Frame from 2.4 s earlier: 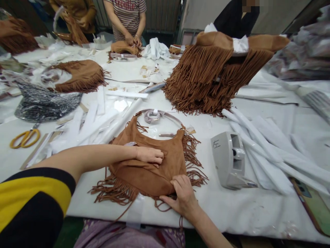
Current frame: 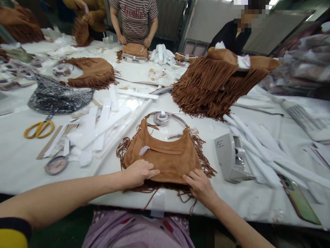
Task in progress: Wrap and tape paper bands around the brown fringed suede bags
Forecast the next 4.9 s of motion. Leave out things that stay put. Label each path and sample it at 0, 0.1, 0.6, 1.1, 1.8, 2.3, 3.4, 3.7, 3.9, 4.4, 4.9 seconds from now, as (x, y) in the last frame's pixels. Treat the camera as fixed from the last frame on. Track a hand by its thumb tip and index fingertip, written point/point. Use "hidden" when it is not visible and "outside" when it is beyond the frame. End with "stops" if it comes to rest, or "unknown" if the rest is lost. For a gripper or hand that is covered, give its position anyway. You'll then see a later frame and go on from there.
left hand: (148, 174)/(157, 172) (147, 174)/(158, 171) (154, 174)/(163, 171) (132, 169)/(137, 171) (129, 168)/(129, 168) (126, 170)/(125, 165) (125, 169)/(125, 160) (127, 168)/(126, 158) stops
right hand: (189, 180)/(182, 176) (191, 181)/(182, 176) (172, 177)/(165, 175) (188, 183)/(183, 181) (187, 180)/(182, 178) (187, 180)/(182, 177) (186, 181)/(183, 178) (182, 182)/(182, 176) (168, 177)/(171, 166) (134, 168)/(138, 171) (138, 168)/(139, 172)

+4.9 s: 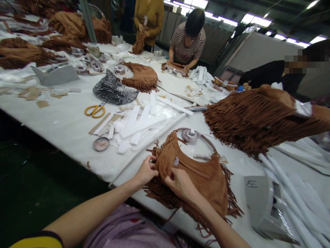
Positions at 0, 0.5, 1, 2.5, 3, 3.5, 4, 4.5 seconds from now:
brown fringed suede bag: (193, 179) (192, 177) (192, 180) hidden hidden (185, 181) stops
left hand: (160, 173)/(156, 160) (159, 172)/(163, 158) (158, 172)/(161, 173) unknown

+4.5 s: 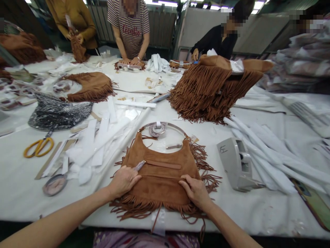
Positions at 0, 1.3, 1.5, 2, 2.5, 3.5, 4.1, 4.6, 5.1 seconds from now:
brown fringed suede bag: (162, 175) (161, 180) (161, 179) (159, 178) (158, 176) (156, 176) (161, 174) (161, 161) (160, 168)
long white padding strip: (102, 141) (102, 141) (102, 141) (102, 141) (102, 141) (102, 141) (102, 141) (102, 141) (91, 134)
left hand: (140, 176)/(134, 179) (141, 184)/(133, 184) (140, 181)/(133, 183) (141, 176)/(134, 180) (137, 175)/(136, 175) (128, 178)/(137, 178) (153, 193)/(160, 178) (152, 183)/(159, 178) unknown
right hand: (181, 181)/(181, 181) (179, 190)/(186, 194) (179, 186)/(186, 190) (178, 179)/(183, 182) (180, 177)/(173, 174) (172, 185)/(174, 172) (174, 177)/(174, 168) (116, 133)/(106, 127) (112, 128)/(114, 129)

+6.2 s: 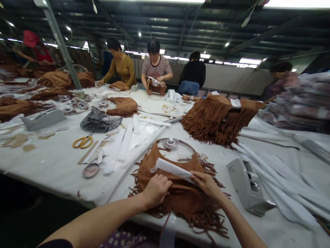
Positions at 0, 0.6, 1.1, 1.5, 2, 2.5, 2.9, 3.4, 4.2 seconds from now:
long white padding strip: (176, 171) (177, 182) (173, 184) (173, 183) (173, 183) (177, 185) (178, 190) (178, 190) (176, 187)
left hand: (169, 191)/(170, 184) (174, 192)/(172, 185) (172, 186)/(169, 183) (172, 185)/(170, 182) (171, 195)/(171, 183) (170, 197)/(170, 185) (171, 206)/(167, 194) (174, 200)/(166, 191) (172, 186)/(167, 184)
right hand: (191, 177)/(187, 174) (180, 182)/(180, 185) (203, 191)/(198, 189) (200, 189)/(196, 190) (200, 187)/(196, 187) (181, 193)/(183, 193) (180, 206)/(185, 204) (177, 195)/(184, 195) (181, 187)/(187, 187)

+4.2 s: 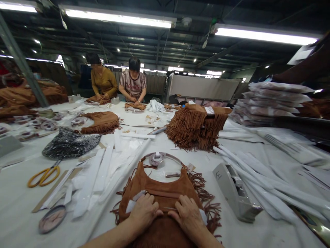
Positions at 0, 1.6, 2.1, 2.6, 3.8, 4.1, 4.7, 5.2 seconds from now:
long white padding strip: (165, 211) hidden hidden (163, 206) (157, 202) (161, 203) (159, 201) (162, 202)
translucent white paper band: hidden hidden hidden hidden hidden (162, 170) (161, 170) (159, 161)

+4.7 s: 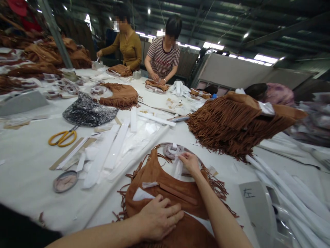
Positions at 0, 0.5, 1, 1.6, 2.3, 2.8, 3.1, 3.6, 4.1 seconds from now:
brown fringed suede bag: (170, 203) (174, 209) (172, 209) (174, 212) (173, 202) (171, 203) (171, 210) (170, 213) hidden
translucent white paper band: (177, 167) (180, 160) (175, 204) (176, 202) (172, 202) (174, 204) (173, 211) (172, 213) (173, 219)
left hand: (177, 227)/(184, 213) (176, 227)/(184, 213) (171, 227)/(172, 220) (166, 224)/(178, 217) (164, 228)/(176, 226) unknown
right hand: (180, 155)/(181, 158) (185, 146)/(187, 149) (180, 229)/(175, 225) (177, 238)/(169, 230) (171, 183)/(170, 175) (167, 188)/(169, 176) (181, 224)/(178, 205) outside outside

